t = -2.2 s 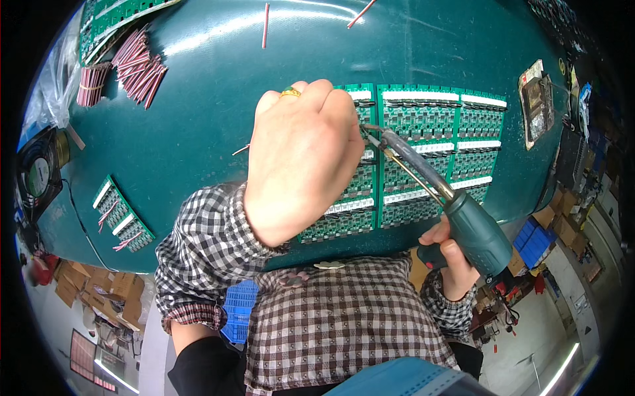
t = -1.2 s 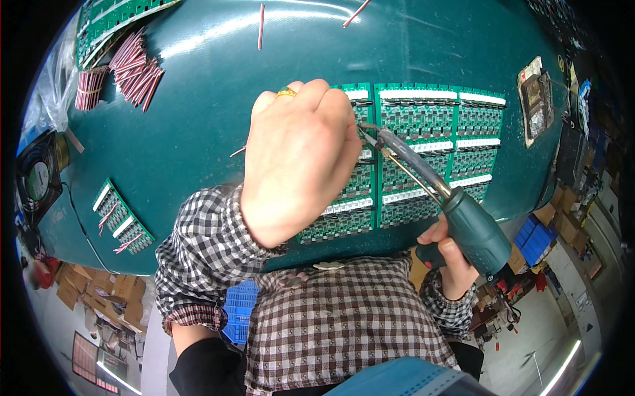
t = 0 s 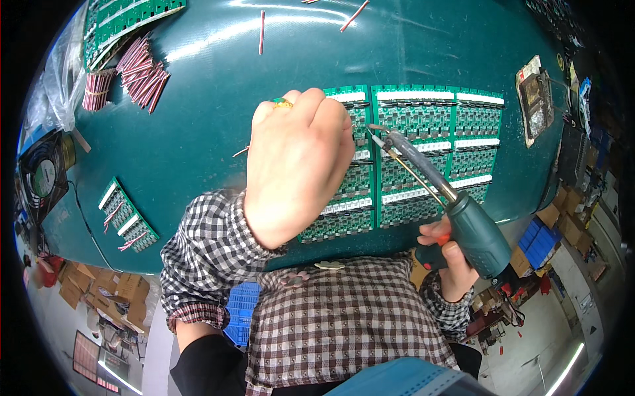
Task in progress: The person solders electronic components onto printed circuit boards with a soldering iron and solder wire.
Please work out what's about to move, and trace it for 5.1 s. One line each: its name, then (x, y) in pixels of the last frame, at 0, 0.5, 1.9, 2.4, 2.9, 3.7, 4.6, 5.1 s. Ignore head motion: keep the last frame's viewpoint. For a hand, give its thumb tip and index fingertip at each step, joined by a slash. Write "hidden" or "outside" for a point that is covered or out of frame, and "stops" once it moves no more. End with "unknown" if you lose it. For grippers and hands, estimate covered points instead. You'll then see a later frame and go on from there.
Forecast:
green soldering gun: (464, 215) (462, 214) (459, 216) (463, 217) (491, 203) (531, 203) (532, 191) (531, 190)
green circuit board panel: (350, 186) (350, 186) (350, 186) (350, 186) (350, 186) (308, 193) (303, 217) (306, 219)
left hand: (335, 133)/(336, 130) (337, 132)/(339, 130) (335, 131)/(338, 129) (336, 132)/(338, 129) (338, 136)/(336, 135) (291, 156)/(274, 130) (262, 210)/(233, 186) (261, 213)/(235, 188)
right hand: (448, 247)/(444, 212) (440, 246)/(441, 214) (432, 247)/(439, 213) (439, 249)/(444, 215) (483, 230)/(469, 203) (533, 214)/(519, 199) (535, 200)/(522, 188) (534, 200)/(521, 187)

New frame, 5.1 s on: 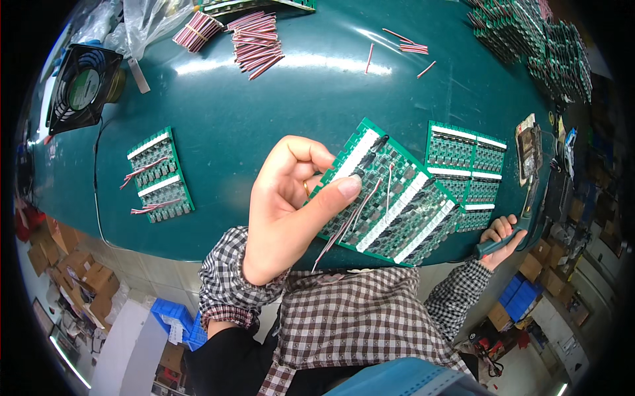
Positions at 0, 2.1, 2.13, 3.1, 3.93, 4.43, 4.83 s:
green circuit board panel: (385, 197) (388, 205) (388, 205) (401, 198) (365, 177) (373, 182) (373, 182)
left hand: (350, 186)/(331, 160) (351, 185)/(338, 163) (351, 185)/(338, 162) (381, 171)/(368, 154) (380, 125)/(374, 107) (373, 122)/(377, 100) (350, 58)/(336, 55)

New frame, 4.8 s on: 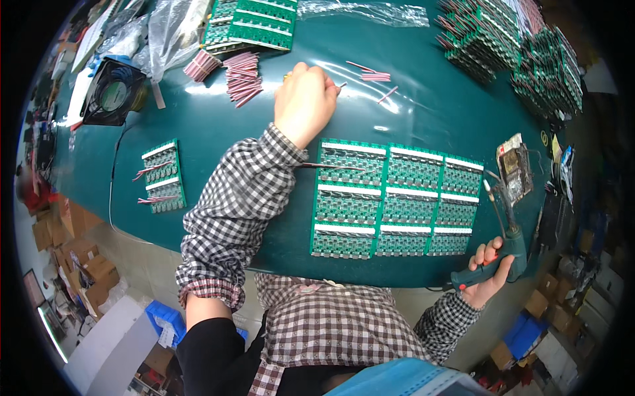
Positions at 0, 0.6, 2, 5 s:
green soldering gun: (513, 241) (500, 234) (489, 239) (458, 238)
left hand: (333, 89)/(321, 86) (377, 219)/(386, 216) (381, 168)/(381, 167) unknown
right hand: (513, 256)/(496, 243) (494, 253)/(486, 232) (481, 258)/(473, 237) (439, 258)/(442, 247)

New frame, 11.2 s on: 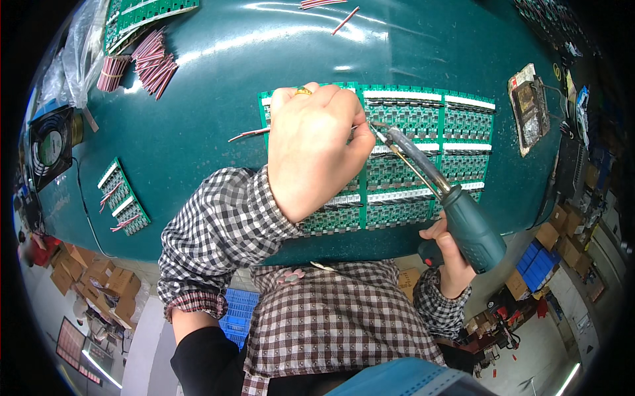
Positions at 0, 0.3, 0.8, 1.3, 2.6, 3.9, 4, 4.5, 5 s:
green soldering gun: (460, 209) (462, 209) (477, 214) (456, 217) (453, 217) (492, 218) (494, 218) (482, 223) (482, 218)
short red and white wire: (354, 127) (355, 127) (354, 127) (352, 127) hidden (349, 127) (353, 126) (335, 132) (335, 132)
right hand: (435, 234)/(438, 222) (436, 234)/(440, 220) (458, 238)/(453, 216) (432, 238)/(430, 229) (429, 239)/(438, 212) (485, 238)/(469, 211) (492, 237)/(471, 215) (477, 253)/(454, 226) (481, 242)/(453, 224)

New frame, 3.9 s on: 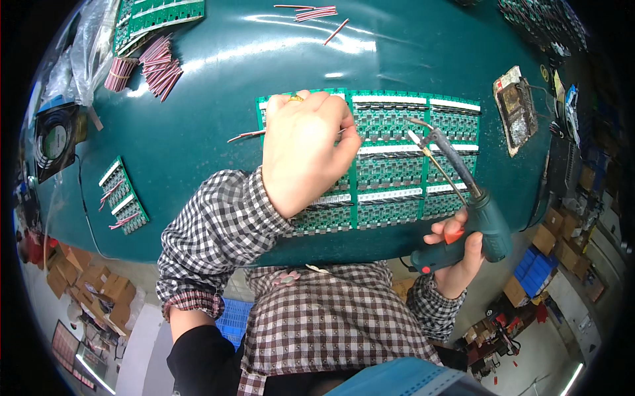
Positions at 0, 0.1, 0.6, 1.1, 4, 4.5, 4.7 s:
green soldering gun: (483, 214) (486, 214) (474, 219) (474, 213) (449, 219) stops
short red and white wire: (343, 130) (347, 128) (330, 132) (330, 132) (338, 140) stops
left hand: (343, 129)/(341, 129) (346, 133)/(346, 127) (377, 160)/(384, 156) (378, 148)/(389, 148) (335, 142)/(332, 137) stops
right hand: (478, 233)/(461, 210) (484, 232)/(463, 214) (470, 248)/(447, 224) (474, 236)/(446, 221) (430, 246)/(432, 220) stops

